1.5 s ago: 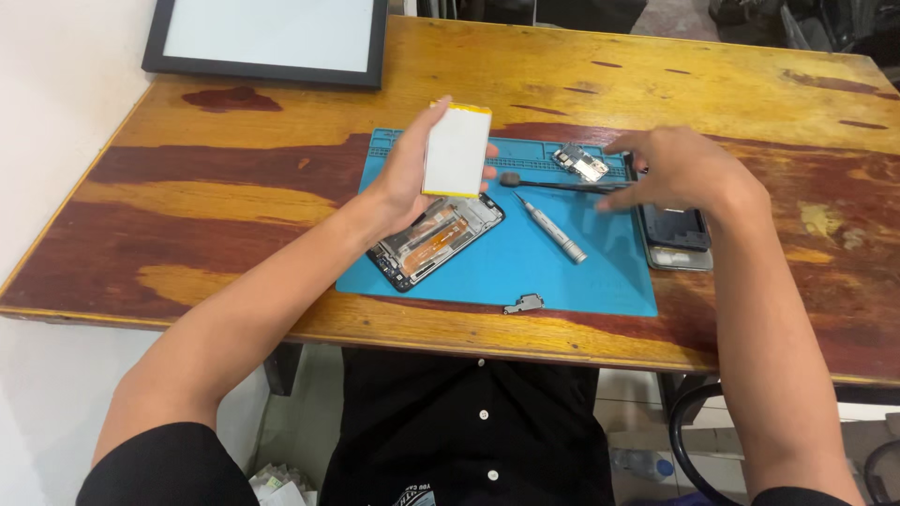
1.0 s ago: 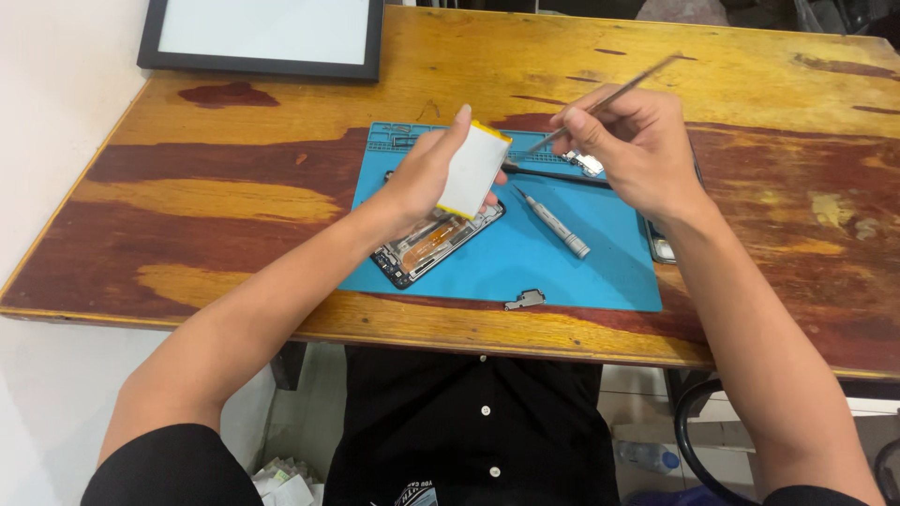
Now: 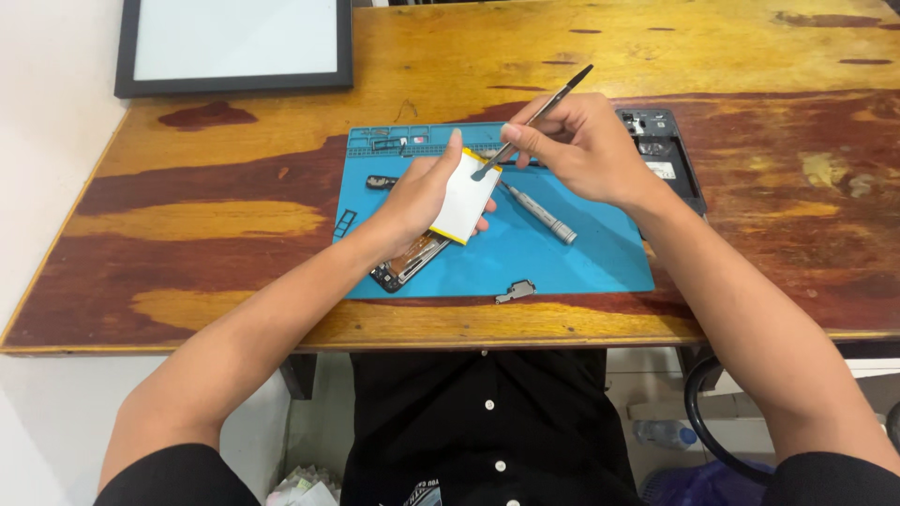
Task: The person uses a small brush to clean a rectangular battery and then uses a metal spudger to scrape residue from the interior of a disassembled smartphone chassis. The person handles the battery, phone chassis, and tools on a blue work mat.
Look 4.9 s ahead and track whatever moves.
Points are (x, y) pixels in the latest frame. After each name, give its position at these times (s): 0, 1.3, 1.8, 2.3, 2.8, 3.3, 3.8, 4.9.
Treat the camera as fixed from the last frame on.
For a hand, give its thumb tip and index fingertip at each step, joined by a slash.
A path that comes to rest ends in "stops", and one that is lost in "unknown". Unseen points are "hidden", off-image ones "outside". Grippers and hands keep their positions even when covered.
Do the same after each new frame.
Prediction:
metal spudger: (533, 122) (556, 107) (545, 120) (519, 152) (528, 138) (521, 146) (505, 165) (505, 165)
right hand: (510, 134)/(505, 139) (534, 110)/(529, 116) (522, 127)/(516, 138) (502, 159)/(498, 169) (509, 146)/(502, 151) (501, 155)/(493, 162) (491, 176)/(485, 179) (492, 178)/(496, 184)

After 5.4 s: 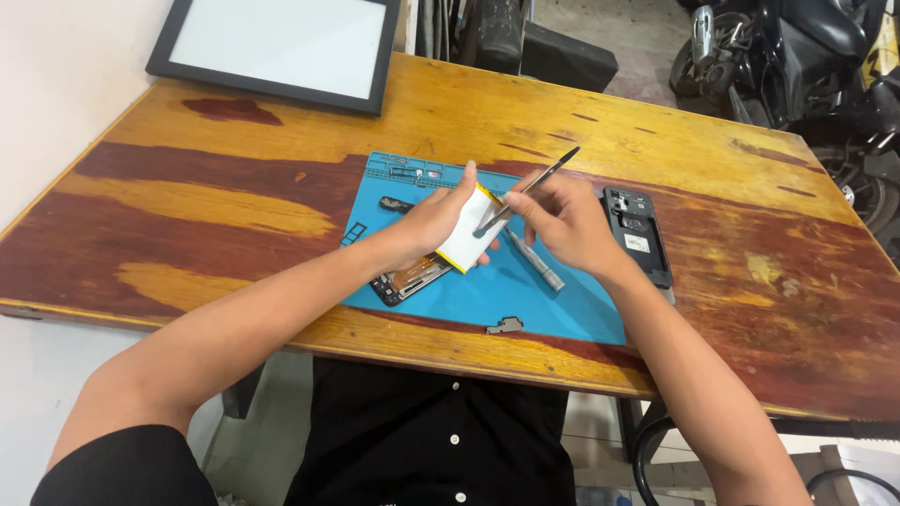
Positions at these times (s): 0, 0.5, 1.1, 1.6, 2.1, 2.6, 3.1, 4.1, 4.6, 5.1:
white rectangular battery with yellow edges: (472, 229) (472, 230) (473, 231) (474, 230) (472, 231) (474, 231) (474, 231) (473, 200) stops
metal spudger: (527, 193) (524, 196) (533, 188) (526, 199) (542, 187) (548, 181) (546, 184) (559, 179) (555, 177) (541, 186)
left hand: (470, 162)/(502, 222) (472, 166)/(504, 225) (470, 165)/(499, 224) (471, 164)/(499, 224) (470, 165)/(496, 226) (470, 164)/(497, 227) (472, 162)/(499, 225) (483, 169)/(504, 184) (500, 196)/(507, 177) (491, 191)/(507, 174)
right hand: (510, 200)/(507, 200) (508, 203)/(506, 210) (517, 196)/(515, 204) (511, 204)/(510, 215) (525, 192)/(524, 205) (531, 182)/(528, 199) (530, 186)/(529, 199) (535, 179)/(526, 174) (538, 177)/(526, 172) (530, 186)/(515, 180)

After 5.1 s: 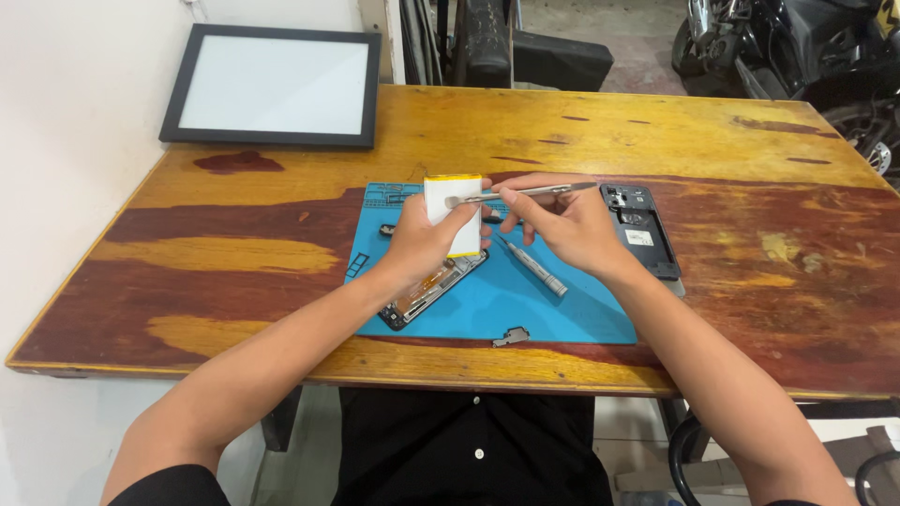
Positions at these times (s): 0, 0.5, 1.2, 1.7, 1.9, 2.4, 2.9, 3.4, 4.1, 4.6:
metal spudger: (520, 193) (530, 190) (530, 191) (521, 200) (525, 199) (531, 193) (522, 209) (525, 203) (519, 216) (525, 199)
left hand: (474, 204)/(488, 185) (481, 203)/(492, 205) (434, 172)/(485, 196) (419, 165)/(481, 191) (418, 163)/(473, 186) (415, 161)/(476, 185) (406, 157)/(470, 178) stops
right hand: (509, 195)/(495, 190) (516, 194)/(505, 188) (514, 195)/(501, 187) (508, 207)/(495, 198) (509, 205)/(498, 193) (520, 199)/(507, 187) (507, 218)/(494, 211) (514, 212)/(501, 202) (504, 226)/(491, 221) (513, 205)/(500, 201)

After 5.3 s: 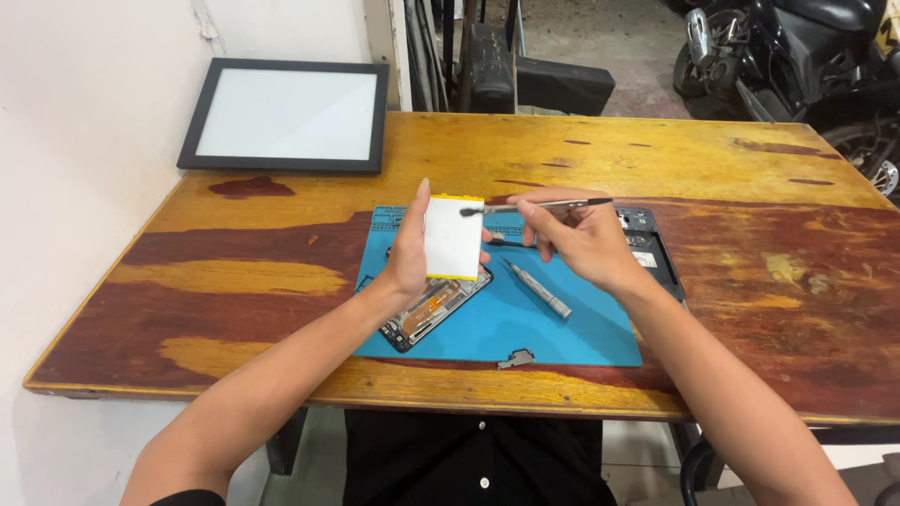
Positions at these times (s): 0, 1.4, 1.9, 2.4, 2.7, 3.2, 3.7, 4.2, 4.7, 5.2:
metal spudger: (536, 205) (517, 232) (523, 219) (550, 206) (525, 224) (520, 246) (515, 238) (522, 237) stops
left hand: (422, 183)/(482, 211) (433, 189)/(493, 233) (425, 185)/(490, 222) (451, 197)/(459, 205) (433, 187)/(463, 198) (409, 174)/(472, 214) (390, 170)/(464, 186) (393, 172)/(467, 193) stops
right hand: (525, 210)/(510, 204) (501, 242)/(495, 244) (503, 227)/(499, 231) (529, 209)/(522, 213) (511, 228)/(495, 217) (506, 248)/(488, 234) (508, 238)/(485, 228) (512, 238)/(492, 228) stops

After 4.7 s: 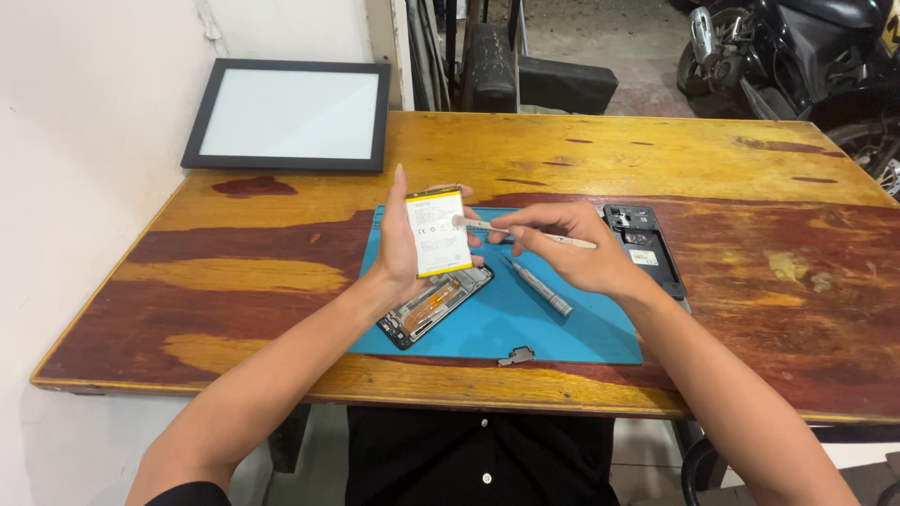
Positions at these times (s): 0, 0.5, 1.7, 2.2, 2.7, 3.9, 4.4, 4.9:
metal spudger: (525, 233) (528, 230) (572, 234) (565, 230) (556, 224) hidden hidden hidden
small black brush: hidden hidden (534, 243) (495, 228) (495, 222) (491, 232) (495, 229) (477, 252)
left hand: (394, 169)/(470, 191) (396, 167)/(473, 191) (387, 161)/(465, 185) (390, 164)/(469, 194) (393, 164)/(471, 202) (387, 159)/(468, 196) (426, 168)/(446, 208) (423, 177)/(431, 224)
right hand: (512, 234)/(493, 226) (516, 231)/(495, 223) (561, 250)/(561, 238) (535, 236)/(529, 238) (531, 231)/(528, 226) (523, 241)/(528, 243) (530, 235)/(535, 236) (506, 253)/(503, 248)

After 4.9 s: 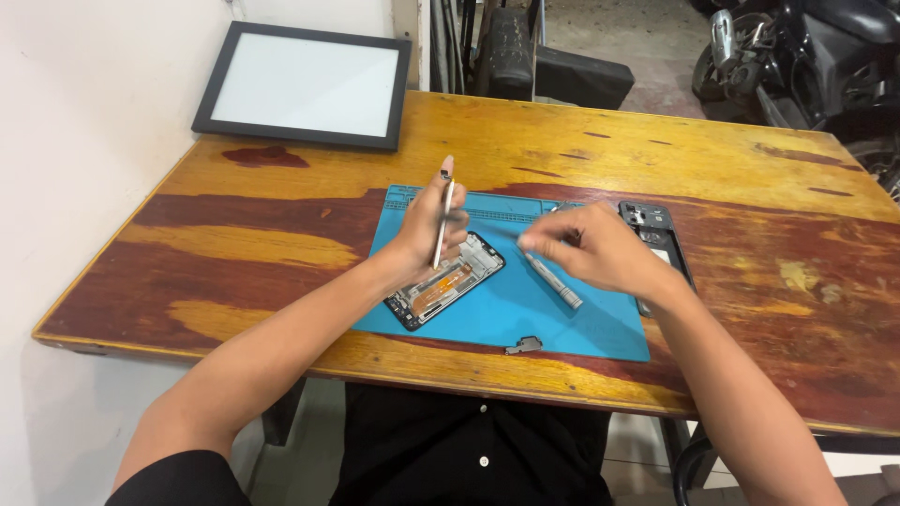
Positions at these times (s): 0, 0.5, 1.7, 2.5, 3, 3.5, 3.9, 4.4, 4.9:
white rectangular battery with yellow edges: (443, 221) (440, 225) (439, 215) (450, 208) (448, 211) (434, 201) (465, 227) (457, 216) (464, 226)
metal spudger: hidden hidden hidden hidden hidden hidden hidden (592, 250) (546, 219)
small black brush: (509, 236) (502, 244) (504, 211) (505, 223) (510, 219) (520, 248) (510, 204) (463, 228) (453, 239)
left hand: (443, 162)/(447, 210) (436, 153)/(446, 206) (437, 154)/(455, 199) (395, 137)/(493, 175) (398, 139)/(484, 179) (375, 134)/(468, 167) (422, 146)/(512, 186) (411, 145)/(495, 188) (423, 154)/(501, 197)
right hand: (523, 244)/(519, 239) (524, 254)/(525, 251) (517, 226)/(522, 225) (522, 240)/(542, 257) (528, 238)/(542, 245) (540, 256)/(559, 269) (522, 219)/(529, 252) (594, 176)/(569, 218) (535, 220)/(528, 217)

